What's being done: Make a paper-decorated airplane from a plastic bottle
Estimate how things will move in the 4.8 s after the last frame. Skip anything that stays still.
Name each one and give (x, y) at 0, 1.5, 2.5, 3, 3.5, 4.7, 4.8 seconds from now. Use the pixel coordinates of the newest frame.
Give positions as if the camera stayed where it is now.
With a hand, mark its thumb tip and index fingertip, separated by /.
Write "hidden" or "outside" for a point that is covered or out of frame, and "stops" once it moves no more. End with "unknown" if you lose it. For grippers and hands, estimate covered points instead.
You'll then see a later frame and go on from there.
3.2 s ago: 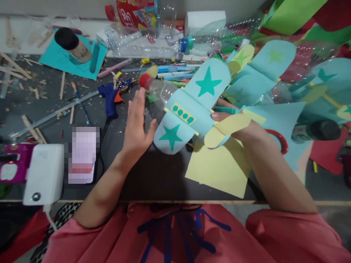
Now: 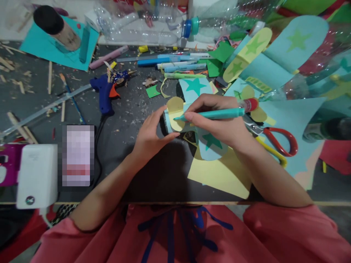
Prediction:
teal marker pen: (213, 115) (220, 111) (212, 114) (213, 118) (214, 111) (212, 114) (208, 115)
right hand: (179, 116)/(189, 122) (193, 110)/(201, 121) (184, 109)/(192, 119) (180, 117)/(194, 128) (185, 107)/(193, 117) (179, 114)/(187, 122) (180, 114)/(186, 121)

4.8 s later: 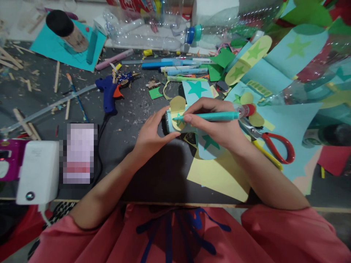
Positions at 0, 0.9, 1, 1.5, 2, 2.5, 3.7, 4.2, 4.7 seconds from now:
teal marker pen: (210, 117) (218, 114) (219, 114) (216, 111) (217, 112) (213, 115) (215, 113) (215, 115) (219, 113)
right hand: (182, 115)/(188, 122) (187, 116)/(197, 125) (191, 116)/(199, 124) (187, 108)/(196, 117) (189, 110)/(198, 119) (182, 113)/(191, 122) (186, 112)/(193, 122) (185, 112)/(193, 123) (189, 112)/(196, 123)

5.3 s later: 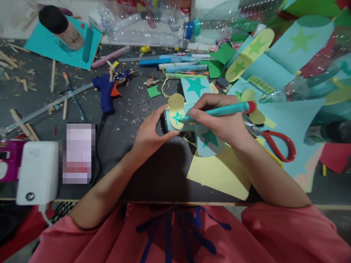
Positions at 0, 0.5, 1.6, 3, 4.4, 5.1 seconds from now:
right hand: (187, 110)/(195, 121) (190, 110)/(196, 120) (195, 107)/(200, 116) (187, 113)/(196, 123) (191, 107)/(197, 118) (187, 109)/(194, 118)

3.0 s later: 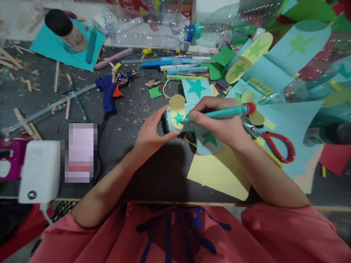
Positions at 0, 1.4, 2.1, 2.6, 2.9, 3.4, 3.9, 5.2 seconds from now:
plastic bottle airplane with teal stars and red cap: (192, 106) (192, 106) (192, 103) (193, 105) (192, 106) (193, 106) (193, 105) (183, 137)
teal marker pen: (217, 114) (222, 108) (216, 111) (217, 113) (212, 117) (213, 117) (218, 113) (272, 81)
left hand: (176, 131)/(169, 107) (179, 132)/(170, 106) (179, 132)/(170, 107) (180, 132)/(170, 107) (180, 132)/(170, 107) (180, 132)/(170, 107) (179, 131)/(170, 107) (161, 119)/(156, 99)
right hand: (188, 114)/(196, 123) (191, 108)/(197, 119) (188, 109)/(195, 119) (187, 113)/(194, 122) (185, 117)/(192, 126) (185, 117)/(193, 126) (191, 114)/(197, 122) (233, 79)/(224, 77)

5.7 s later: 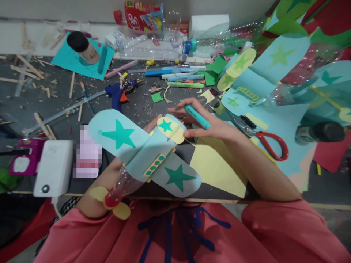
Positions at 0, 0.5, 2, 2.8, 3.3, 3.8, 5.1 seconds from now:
plastic bottle airplane with teal stars and red cap: (151, 153) (168, 109) (174, 111) stops
teal marker pen: (196, 117) (229, 99) (229, 121) (222, 121) (232, 122) (225, 124) (223, 124)
right hand: (182, 138)/(180, 112) (206, 113)/(216, 96) (206, 115)/(208, 115) (203, 115)/(203, 119) (214, 115)/(214, 116) (207, 117)/(207, 121) (203, 119)/(202, 120)

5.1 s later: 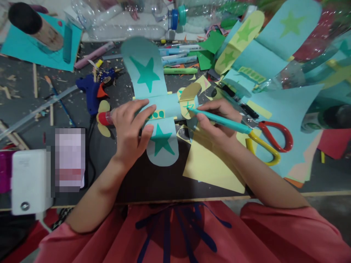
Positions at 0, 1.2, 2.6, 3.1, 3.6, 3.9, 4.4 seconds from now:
teal marker pen: (220, 120) (225, 120) (226, 124) (221, 115) (223, 114) (223, 113) (226, 115)
right hand: (197, 114)/(196, 116) (201, 113)/(202, 117) (201, 115)/(200, 120) (202, 111)/(202, 109) (200, 109)/(198, 109) (202, 109)/(199, 110) (204, 109)/(202, 112)

